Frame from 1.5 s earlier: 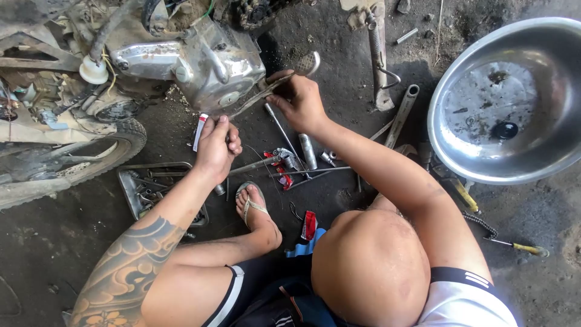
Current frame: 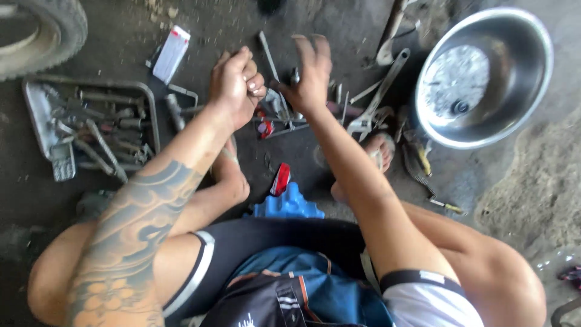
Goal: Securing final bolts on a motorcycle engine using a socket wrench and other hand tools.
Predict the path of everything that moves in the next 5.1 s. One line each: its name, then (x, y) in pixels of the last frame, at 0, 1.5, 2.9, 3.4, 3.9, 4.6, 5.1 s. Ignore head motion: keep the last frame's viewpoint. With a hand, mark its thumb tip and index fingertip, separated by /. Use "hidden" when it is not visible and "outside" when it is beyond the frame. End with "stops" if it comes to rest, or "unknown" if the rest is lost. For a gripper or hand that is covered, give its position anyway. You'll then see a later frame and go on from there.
metal gear shift lever: hidden outside (274, 15) hidden hidden outside outside
hammer with steel pipe handle: (187, 111) (187, 111) (187, 111) (187, 111) (211, 129) (321, 88) (313, 65)
left hand: (248, 50)/(245, 63) (241, 24)/(239, 30) (235, 20)/(235, 33) (250, 32)/(249, 40) (255, 22)/(254, 29) (250, 13)/(249, 18) (244, 12)/(251, 17)
right hand: (272, 84)/(295, 39) outside (303, 45)/(302, 50) (258, 112)/(258, 104) (214, 136)/(225, 133) (328, 96)/(347, 89) (322, 76)/(335, 72)

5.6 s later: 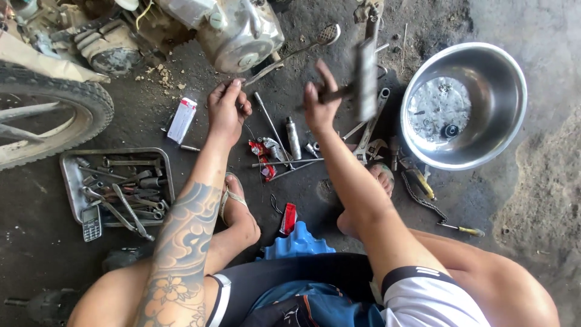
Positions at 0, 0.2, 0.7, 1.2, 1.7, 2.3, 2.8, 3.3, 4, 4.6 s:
hammer with steel pipe handle: (350, 89) (362, 44) (367, 64) (360, 34) (361, 57) (289, 126) (289, 118) (283, 114) (277, 109) (280, 116)
left hand: (238, 82)/(244, 83) (240, 85)/(242, 93) (237, 77)/(245, 80) (231, 73)/(226, 84) (231, 74)/(223, 82) (231, 72)/(224, 78) (232, 72)/(226, 78) (232, 73)/(226, 77) (233, 80)/(233, 84) (233, 78)/(227, 81)
right hand: (310, 84)/(320, 70) (321, 40)/(321, 44) (335, 58)/(327, 74) (328, 37)/(325, 47) (327, 61)/(331, 53) (259, 129)/(267, 140) (248, 115)/(247, 122) (248, 114)/(252, 123) (242, 117)/(241, 123) (251, 116)/(253, 125)

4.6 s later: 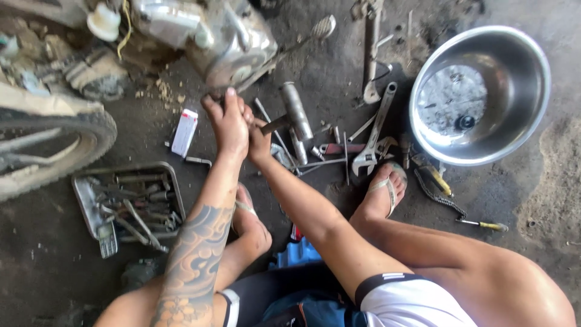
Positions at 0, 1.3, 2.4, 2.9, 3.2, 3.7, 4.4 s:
metal gear shift lever: (277, 60) (257, 64) (275, 60) (280, 59) (278, 56) (278, 56) (272, 60)
hammer with steel pipe handle: (283, 121) (266, 165) stops
left hand: (230, 88)/(224, 91) (232, 83)/(228, 85) (233, 91)/(244, 96) (236, 93)/(245, 91) (202, 106)/(230, 103) (221, 118)/(226, 114) (235, 97)/(229, 89)
right hand: (253, 123)/(256, 131) (276, 130)/(280, 136) (320, 14)/(329, 28) (318, 18)/(325, 31) outside/(334, 6) (341, 55)/(343, 28) (320, 17)/(322, 18)

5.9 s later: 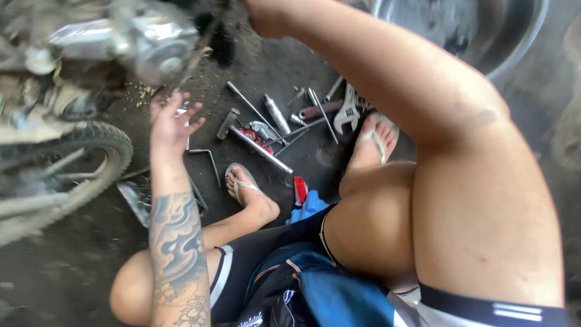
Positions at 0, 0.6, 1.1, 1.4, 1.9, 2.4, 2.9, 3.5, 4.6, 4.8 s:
metal gear shift lever: (198, 53) (187, 66) (192, 59) (199, 52) (204, 46) (204, 46) (210, 46) (212, 51) (199, 70) (199, 70)
left hand: (180, 91)/(167, 90) (153, 100)/(175, 78) (186, 72)/(189, 71) (198, 69)/(203, 67) (183, 109)/(180, 98) (182, 86)/(204, 94) (177, 85)/(192, 97) (183, 85)/(194, 98) (249, 137)/(244, 133) (271, 125)/(265, 117)

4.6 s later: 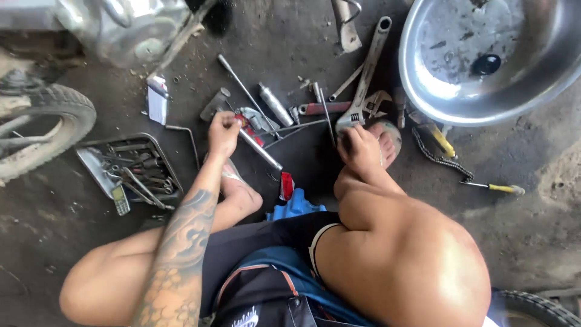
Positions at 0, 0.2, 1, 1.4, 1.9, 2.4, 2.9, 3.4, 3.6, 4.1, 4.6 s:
metal gear shift lever: (186, 35) (186, 35) (153, 53) (123, 54) (147, 45) (168, 42) (206, 39) stops
left hand: (239, 120)/(234, 115) (266, 112)/(260, 102) (125, 99)/(125, 87) (111, 87)/(117, 82) (119, 77)/(127, 76) (116, 81)/(124, 80) (120, 180)/(111, 162) (181, 177)/(170, 152) (193, 157)/(179, 136) (201, 155)/(192, 137) (187, 172)/(182, 153)
right hand: (339, 141)/(342, 132) (383, 134)/(381, 132) (328, 78)/(328, 67) (193, 11)/outside (174, 4)/outside (170, 11)/(170, 5) (208, 26)/(202, 21) outside outside outside outside

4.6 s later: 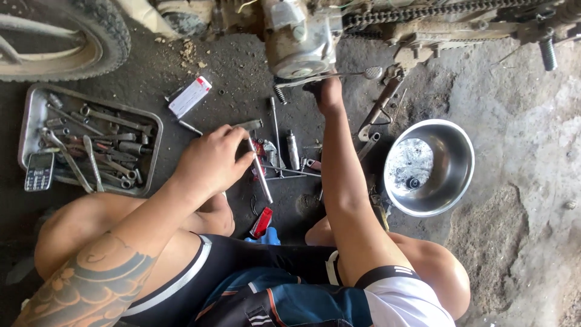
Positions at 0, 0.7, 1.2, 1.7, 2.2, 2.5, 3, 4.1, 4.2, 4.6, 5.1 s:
left hand: (251, 155)/(246, 139) (250, 157)/(246, 140) (256, 156)/(250, 138) (258, 154)/(249, 135) stops
right hand: (322, 62)/(315, 62) (322, 61)/(314, 64) (322, 65)/(318, 64) (326, 63)/(319, 72) (322, 62)/(313, 68) (321, 62)/(315, 58) (325, 64)/(313, 64) (323, 61)/(312, 67) (324, 60)/(312, 65) (324, 65)/(317, 71) (324, 61)/(319, 76)

